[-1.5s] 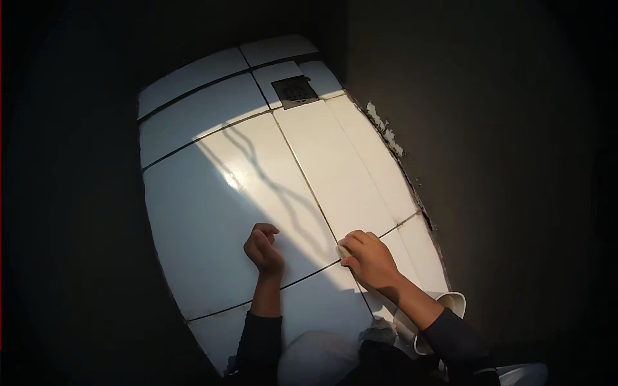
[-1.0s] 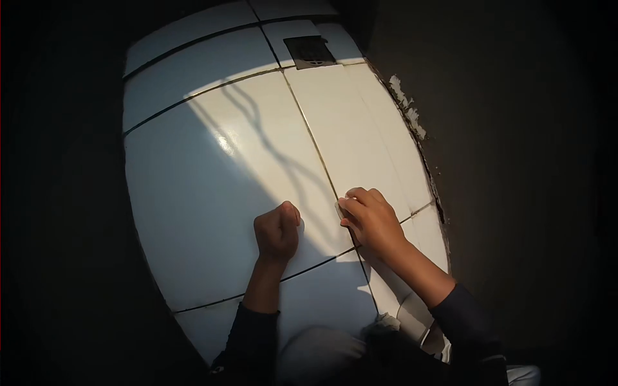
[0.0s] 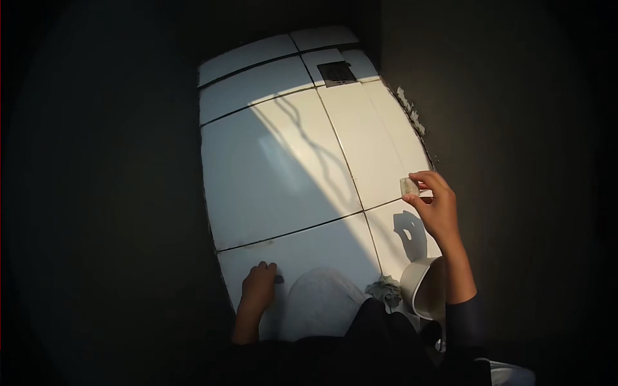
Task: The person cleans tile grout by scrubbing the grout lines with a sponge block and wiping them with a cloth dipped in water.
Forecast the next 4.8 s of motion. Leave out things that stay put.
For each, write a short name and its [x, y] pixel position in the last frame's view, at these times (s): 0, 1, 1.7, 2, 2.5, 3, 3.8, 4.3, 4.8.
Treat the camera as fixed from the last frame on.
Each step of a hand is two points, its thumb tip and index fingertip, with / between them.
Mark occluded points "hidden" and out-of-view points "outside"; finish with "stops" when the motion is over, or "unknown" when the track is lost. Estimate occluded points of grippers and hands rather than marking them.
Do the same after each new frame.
small white sponge block: [409, 187] [349, 172] [325, 111] [339, 151] [337, 143] [317, 94] [330, 123] [324, 109] [317, 95]
left hand: [274, 282]/[270, 274] [331, 191]/[323, 207] [330, 191]/[321, 205] [329, 191]/[320, 205] [330, 191]/[321, 205] [325, 188]/[315, 203] stops
right hand: [406, 197]/[411, 177] [351, 179]/[350, 168] [332, 117]/[327, 110] [344, 150]/[342, 146] [342, 146]/[337, 139] [322, 93]/[318, 92] [336, 126]/[330, 121] [329, 110]/[327, 109] [322, 95]/[318, 94]

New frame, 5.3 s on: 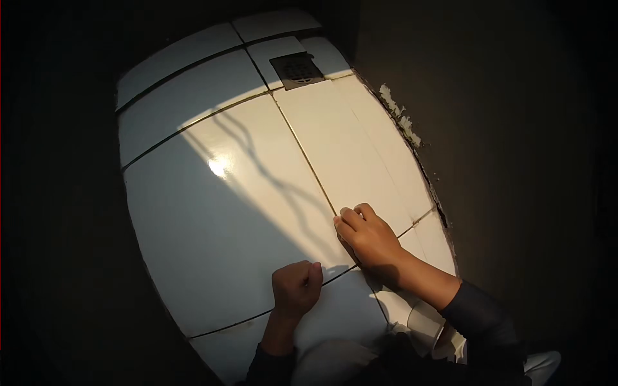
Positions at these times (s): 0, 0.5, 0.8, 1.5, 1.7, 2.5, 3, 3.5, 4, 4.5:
small white sponge block: [339, 230] [329, 207] [322, 193] [322, 193] [342, 234] [337, 224] [275, 99] [353, 256] [280, 109] [299, 152]
right hand: [345, 228]/[339, 217] [337, 210]/[335, 205] [332, 197]/[330, 194] [332, 205]/[325, 189] [352, 241]/[349, 236] [347, 231]/[343, 225] [281, 103]/[279, 102] [359, 261]/[355, 253] [290, 114]/[288, 113] [310, 153]/[308, 155]

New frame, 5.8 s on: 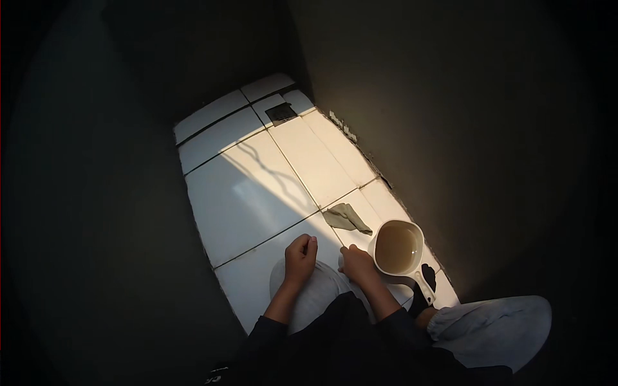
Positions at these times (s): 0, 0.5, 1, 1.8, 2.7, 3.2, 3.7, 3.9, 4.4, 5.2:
grey-green cloth: [346, 218] [329, 225] [392, 248] [387, 247] [395, 240] [396, 241] [360, 206] [335, 214] [322, 227] [301, 183]
left hand: [314, 237]/[310, 249] [319, 234]/[314, 247] [323, 236]/[316, 249] [353, 233]/[350, 245] [345, 229]/[346, 242] [344, 226]/[346, 239] [291, 219]/[293, 226] [287, 218]/[289, 223] [288, 204]/[289, 210] [300, 220]/[296, 222]
right hand: [339, 265]/[344, 254] [334, 226]/[332, 218] [390, 248]/[395, 244] [386, 250]/[384, 240] [399, 223]/[393, 243] [396, 225]/[395, 246] [358, 213]/[358, 191] [330, 220]/[335, 204] [321, 238]/[320, 223] [299, 184]/[296, 178]

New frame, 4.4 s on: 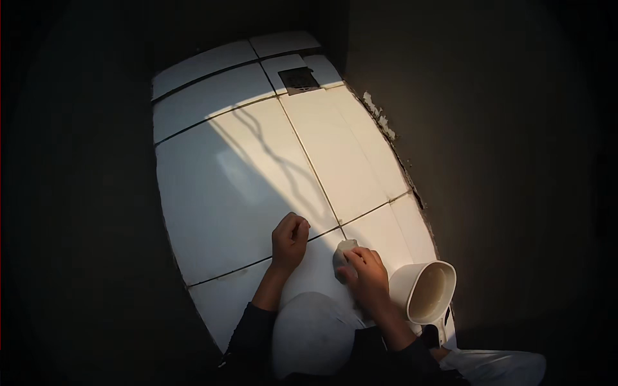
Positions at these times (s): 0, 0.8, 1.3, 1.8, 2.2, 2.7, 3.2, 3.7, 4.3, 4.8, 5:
grey-green cloth: [345, 254] [317, 180] [282, 115] [275, 89] [315, 71] [493, 249] [510, 267] [518, 199] [427, 94] [505, 279] [457, 297]
left hand: [306, 222]/[305, 228] [319, 245]/[314, 248] [315, 246]/[310, 247] [314, 243]/[305, 246] [312, 242]/[306, 246] [321, 249]/[310, 255] [264, 328]/[262, 320] [263, 333]/[261, 322] [268, 331]/[261, 319] [272, 331]/[261, 319] [273, 320]/[266, 313]
right hand: [344, 272]/[347, 253] [318, 186]/[316, 178] [286, 116]/[283, 114] [278, 83]/[279, 81] [328, 70]/[330, 67] [503, 253]/[497, 240] [524, 260]/[512, 249] [528, 177]/[509, 154] [433, 62]/[392, 52] [497, 274]/[500, 239] [446, 293]/[449, 281]

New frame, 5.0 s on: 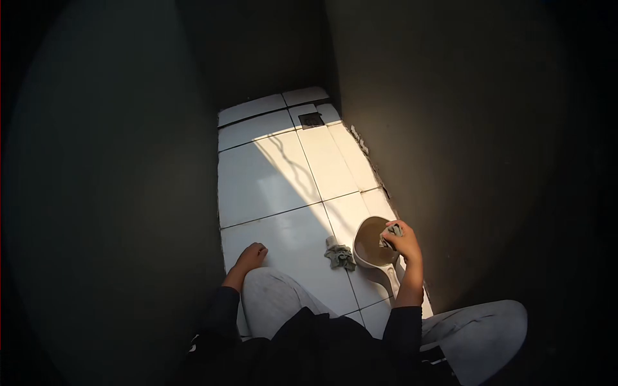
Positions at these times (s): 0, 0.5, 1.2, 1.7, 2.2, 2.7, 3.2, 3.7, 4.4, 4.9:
small white sponge block: [331, 241] [331, 241] hidden hidden [371, 235] [379, 234] [371, 222] [324, 196] [318, 190] [317, 189]
grey-green cloth: [391, 235] [380, 239] [373, 239] hidden hidden hidden hidden hidden hidden hidden
left hand: [268, 253]/[265, 250] [374, 248]/[373, 245] [346, 226]/[348, 218] [314, 208]/[314, 205] [319, 209]/[320, 208] [323, 213]/[324, 212] [312, 214]/[310, 216] stops
right hand: [383, 234]/[386, 226] [379, 242]/[379, 235] [390, 225]/[396, 224] [325, 243]/[329, 238] [365, 240]/[370, 226] [371, 240]/[381, 228] [363, 228]/[368, 216] [322, 201]/[320, 192] [318, 188]/[318, 187] [317, 186]/[318, 188]

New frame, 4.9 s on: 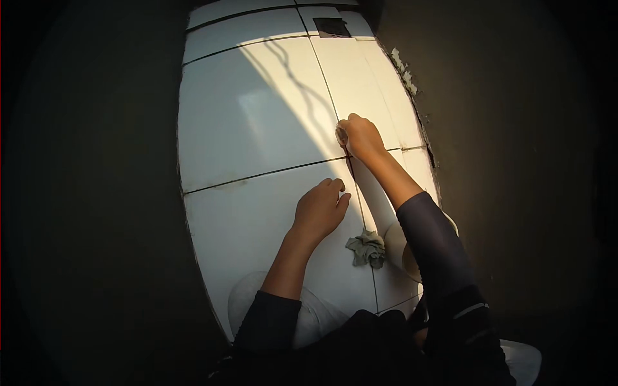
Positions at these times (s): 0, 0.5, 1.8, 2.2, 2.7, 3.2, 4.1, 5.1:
small white sponge block: [342, 135] [343, 142] [343, 141] [342, 139] [343, 141] [341, 138] [346, 232] [346, 273]
left hand: [345, 196]/[339, 192] [343, 195]/[337, 193] [348, 197]/[341, 193] [346, 198]/[339, 195] [347, 197]/[339, 194] [346, 197]/[339, 194] [333, 198]/[325, 199] [362, 217]/[354, 215]
right hand: [346, 133]/[345, 135] [350, 139]/[344, 134] [347, 140]/[345, 136] [345, 136]/[344, 133] [344, 139]/[342, 138] [344, 138]/[341, 137] [352, 234]/[346, 223] [412, 251]/[421, 233]

